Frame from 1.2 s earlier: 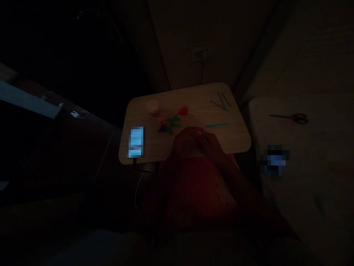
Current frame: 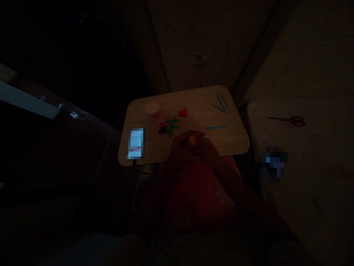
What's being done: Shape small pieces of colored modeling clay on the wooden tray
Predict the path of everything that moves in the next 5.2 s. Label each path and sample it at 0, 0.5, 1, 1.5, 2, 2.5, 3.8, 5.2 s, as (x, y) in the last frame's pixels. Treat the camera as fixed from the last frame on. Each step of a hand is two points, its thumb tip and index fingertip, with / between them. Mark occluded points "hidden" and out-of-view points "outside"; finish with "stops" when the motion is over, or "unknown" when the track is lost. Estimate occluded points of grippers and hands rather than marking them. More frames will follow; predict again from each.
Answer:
left hand: (194, 142)/(201, 136) (197, 136)/(200, 139) (192, 142)/(203, 135) (195, 135)/(198, 137) (197, 143)/(204, 133) (198, 147)/(203, 130) (198, 140)/(205, 134) (201, 142)/(209, 129)
right hand: (195, 138)/(197, 150) (195, 138)/(196, 149) (194, 139)/(193, 153) (201, 129)/(193, 146) (196, 134)/(197, 146) (195, 136)/(196, 150) (200, 134)/(196, 144) (200, 133)/(198, 143)

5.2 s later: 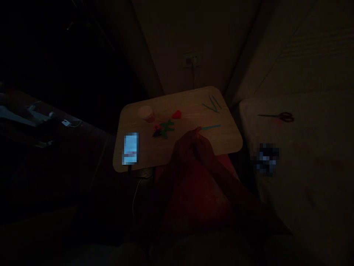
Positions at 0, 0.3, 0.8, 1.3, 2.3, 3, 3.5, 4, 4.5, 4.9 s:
left hand: (195, 143)/(202, 130) (193, 145)/(198, 130) (191, 141)/(196, 139) (189, 144)/(194, 130) (194, 144)/(198, 137) (188, 147)/(193, 144) (191, 142)/(197, 134) (192, 142)/(194, 129) (192, 141)/(196, 135) (190, 139)/(191, 137)
right hand: (193, 134)/(193, 145) (191, 136)/(191, 147) (187, 141)/(188, 152) (189, 140)/(193, 151) (190, 140)/(191, 148) (188, 144)/(185, 152) (189, 139)/(190, 147) (192, 136)/(192, 147) (189, 138)/(192, 149) (193, 137)/(192, 145)

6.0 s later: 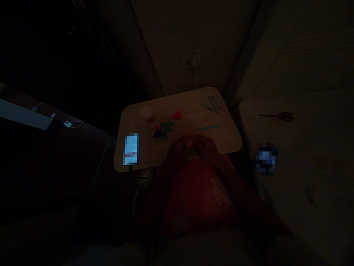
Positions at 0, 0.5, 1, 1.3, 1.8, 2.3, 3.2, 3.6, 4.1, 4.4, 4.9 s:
orange modeling clay: (189, 143) (190, 137) (189, 141) (182, 142) hidden hidden hidden hidden hidden hidden (191, 141)
left hand: (194, 145)/(195, 140) (193, 143)/(195, 145) (191, 143)/(187, 141) (184, 141)/(180, 142) (186, 142)/(189, 142) (180, 144)/(183, 138) (180, 147)/(184, 138) (180, 146)/(184, 138) (181, 147)/(184, 139) (184, 143)/(184, 140) (193, 144)/(191, 143)
right hand: (193, 140)/(192, 146) (193, 141)/(193, 146) (197, 135)/(198, 141) (202, 131)/(201, 136) (196, 136)/(196, 136) (195, 137)/(199, 142) (197, 136)/(195, 134) (196, 137)/(201, 140) (198, 135)/(197, 132) (196, 138)/(194, 138) (190, 142)/(188, 140)

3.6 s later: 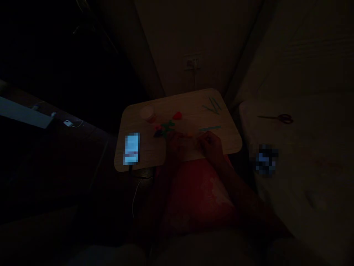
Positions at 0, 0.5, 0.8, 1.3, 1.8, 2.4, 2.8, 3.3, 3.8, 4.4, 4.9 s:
orange modeling clay: hidden hidden hidden (191, 142) (191, 141) (190, 141) (190, 141) (189, 143) (188, 145) (209, 133) (203, 133)
left hand: (180, 147)/(184, 138) (181, 147)/(184, 139) (184, 143)/(184, 140) (193, 144)/(192, 143) (192, 145)/(194, 143) (190, 145)/(193, 145) (192, 145)/(194, 142) (194, 148)/(197, 140) (194, 146)/(194, 142) (178, 138)/(179, 139) (180, 140)/(184, 137)
right hand: (197, 137)/(201, 141) (199, 135)/(198, 133) (196, 138)/(195, 139) (191, 143)/(188, 141) (190, 144)/(187, 138) (189, 145)/(187, 139) (190, 145)/(188, 143) (192, 145)/(190, 145) (191, 142)/(191, 144) (209, 129)/(208, 133) (203, 133)/(203, 131)

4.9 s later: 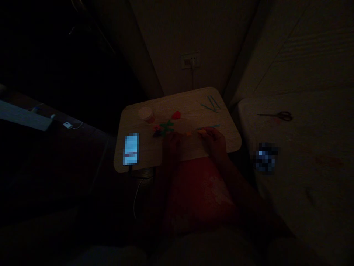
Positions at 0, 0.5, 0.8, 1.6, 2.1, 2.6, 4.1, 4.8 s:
orange modeling clay: (202, 132) (201, 134) (194, 138) (195, 145) (196, 146) (194, 141) hidden hidden
light blue sculpting tool: (209, 127) (209, 127) (209, 127) (209, 127) (209, 127) (207, 130) (205, 129) (198, 134)
left hand: (179, 140)/(183, 137) (180, 141)/(182, 138) (190, 141)/(191, 138) (197, 144)/(193, 144) (198, 146)/(197, 146) (196, 147)/(198, 145) (190, 136)/(189, 136) (190, 137)/(190, 136)
right hand: (202, 133)/(202, 130) (199, 135)/(201, 133) (196, 141)/(199, 140) (196, 147)/(199, 147) (197, 145)/(198, 147) (208, 130)/(206, 128) (206, 131)/(206, 129) (199, 135)/(197, 136)

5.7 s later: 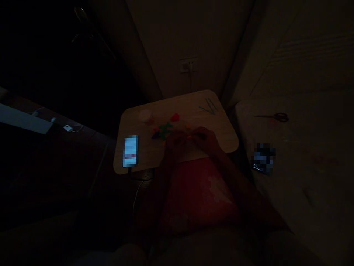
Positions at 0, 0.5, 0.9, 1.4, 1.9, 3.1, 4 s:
left hand: (189, 137)/(188, 137) (187, 138)/(188, 137) (190, 141)/(190, 139) (192, 143)/(191, 144) (188, 139)/(188, 139) (193, 144)/(192, 144) (194, 145)/(195, 140)
right hand: (190, 137)/(190, 136) (188, 138)/(186, 139) (189, 140)/(187, 141) (189, 145)/(191, 145) (190, 141)/(184, 141) (188, 145)/(191, 146) (190, 145)/(189, 146)

